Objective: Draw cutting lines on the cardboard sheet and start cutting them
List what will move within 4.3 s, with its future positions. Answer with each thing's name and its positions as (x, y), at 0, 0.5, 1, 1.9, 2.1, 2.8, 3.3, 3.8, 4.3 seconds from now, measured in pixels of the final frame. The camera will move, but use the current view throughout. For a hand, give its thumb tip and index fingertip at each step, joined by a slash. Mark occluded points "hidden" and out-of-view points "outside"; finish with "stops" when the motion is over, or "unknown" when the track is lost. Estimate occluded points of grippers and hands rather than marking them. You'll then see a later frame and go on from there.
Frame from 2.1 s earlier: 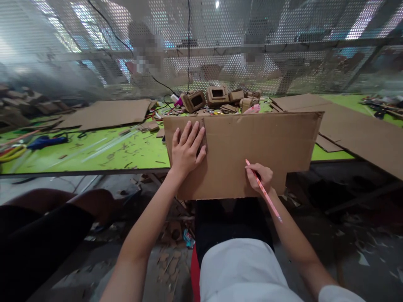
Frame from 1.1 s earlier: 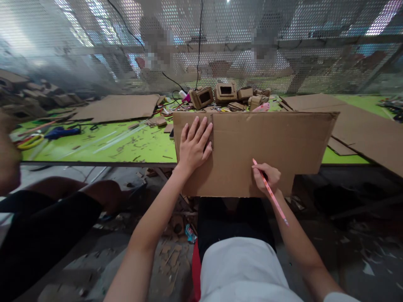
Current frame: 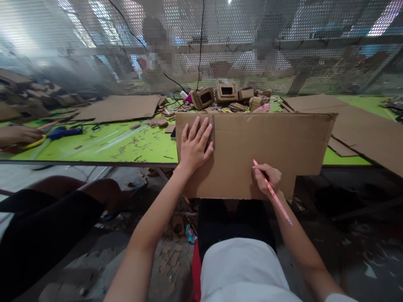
large notched cardboard sheet: (249, 153) (248, 154) (249, 155) (246, 175) (243, 172) (238, 165) stops
pink pencil: (272, 192) (272, 192) (279, 191) (232, 127) (241, 128) (245, 120) stops
clear triangular ruler: (210, 134) (210, 134) (211, 134) (212, 146) stops
left hand: (212, 144)/(213, 124) (211, 143)/(213, 124) (212, 143)/(213, 124) (214, 145)/(214, 139) (215, 147)/(212, 144) (211, 148)/(214, 137) stops
right hand: (256, 170)/(252, 169) (256, 170)/(252, 170) (259, 167)/(254, 166) (217, 113)/(214, 115) (218, 117)/(216, 123) (220, 122)/(225, 127) stops

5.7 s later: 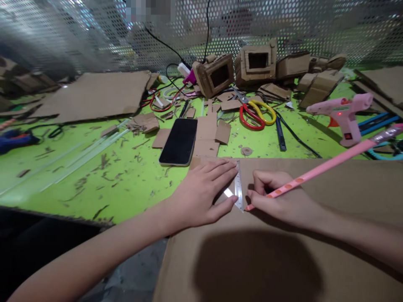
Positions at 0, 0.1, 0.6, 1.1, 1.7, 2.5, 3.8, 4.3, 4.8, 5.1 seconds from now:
large notched cardboard sheet: (286, 235) (286, 235) (286, 235) (286, 235) (286, 235) (305, 244) (300, 210) (306, 210) (335, 183) (336, 183)
pink pencil: (323, 169) (322, 169) (319, 170) (322, 170) (321, 149) (376, 148) hidden hidden hidden hidden
clear triangular ruler: (234, 187) (233, 187) (234, 187) (234, 187) (231, 190) (298, 250) (308, 242) (286, 233) (278, 218) (277, 218)
left hand: (236, 198)/(240, 169) (236, 198)/(240, 169) (237, 198)/(240, 169) (237, 198)/(240, 170) (232, 202)/(236, 173) outside/(323, 277) (289, 268)/(312, 258) (315, 271)/(322, 251) (313, 251)/(330, 233) (320, 259)/(332, 238)
right hand: (247, 195)/(265, 198) (247, 195)/(265, 199) (247, 196)/(264, 198) (247, 193)/(263, 196) (259, 164)/(279, 169) (301, 159)/(315, 163) unknown

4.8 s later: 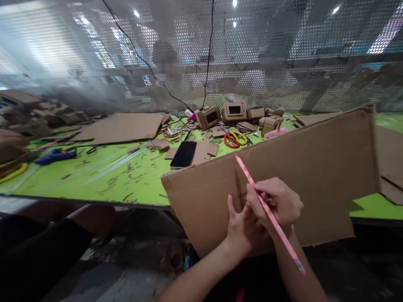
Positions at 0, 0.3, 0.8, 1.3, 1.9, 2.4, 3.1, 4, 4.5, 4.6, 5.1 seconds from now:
large notched cardboard sheet: (280, 176) (278, 174) (276, 176) (270, 175) (269, 173) (267, 175) (263, 178) (259, 179) (259, 182) stops
pink pencil: (270, 215) (261, 212) (264, 213) (271, 211) (282, 206) (278, 206) (290, 203) (310, 198) (323, 194) (315, 195) (339, 187)
clear triangular ruler: (247, 200) (246, 199) (244, 198) (244, 198) (245, 198) (245, 198) (250, 197) (258, 194) stops
right hand: (248, 186)/(253, 188) (240, 187)/(244, 190) (244, 187)/(247, 190) (252, 183)/(256, 187) (263, 179)/(267, 182) (262, 180)/(267, 184) (270, 176)/(275, 180) (286, 170)/(293, 174) (297, 166)/(304, 169) (291, 167)/(298, 171) (314, 158)/(319, 162)

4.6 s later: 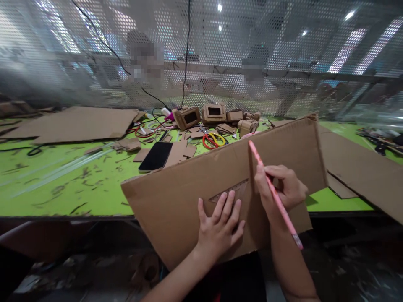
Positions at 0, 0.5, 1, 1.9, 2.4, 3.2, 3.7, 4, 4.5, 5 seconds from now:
large notched cardboard sheet: (232, 183) (230, 184) (229, 188) (226, 188) (224, 188) (224, 188) (226, 189) stops
pink pencil: (275, 194) (295, 185) (302, 183) (309, 178) (317, 175) (325, 172) (291, 182) (267, 190) (272, 195) (271, 193)
right hand: (257, 168)/(262, 172) (276, 160)/(280, 163) (282, 160)/(285, 160) (291, 153)/(293, 156) (300, 151)/(301, 153) (303, 149)/(304, 151) (273, 161)/(275, 164) (251, 167)/(253, 173) (253, 171)/(255, 174) (255, 169)/(257, 173)

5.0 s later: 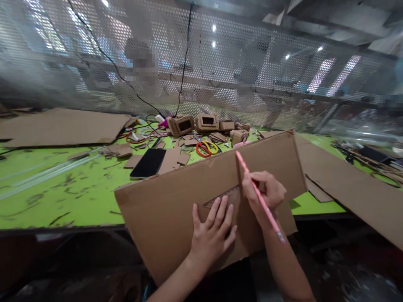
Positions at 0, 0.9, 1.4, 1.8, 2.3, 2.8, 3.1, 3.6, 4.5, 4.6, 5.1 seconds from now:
large notched cardboard sheet: (220, 193) (220, 198) (222, 210) (221, 229) (221, 216) stops
pink pencil: (260, 197) (307, 175) (305, 168) (288, 169) (265, 170) (259, 167) stops
clear triangular ruler: (224, 200) (224, 199) (225, 201) (220, 202) (226, 188) stops
left hand: (235, 224)/(233, 207) (235, 223)/(234, 205) (227, 236)/(230, 212) (219, 240)/(229, 214) (225, 204)/(230, 189) (225, 205)/(229, 190) stops
right hand: (246, 175)/(248, 179) (290, 154)/(292, 158) (287, 162)/(298, 153) unknown

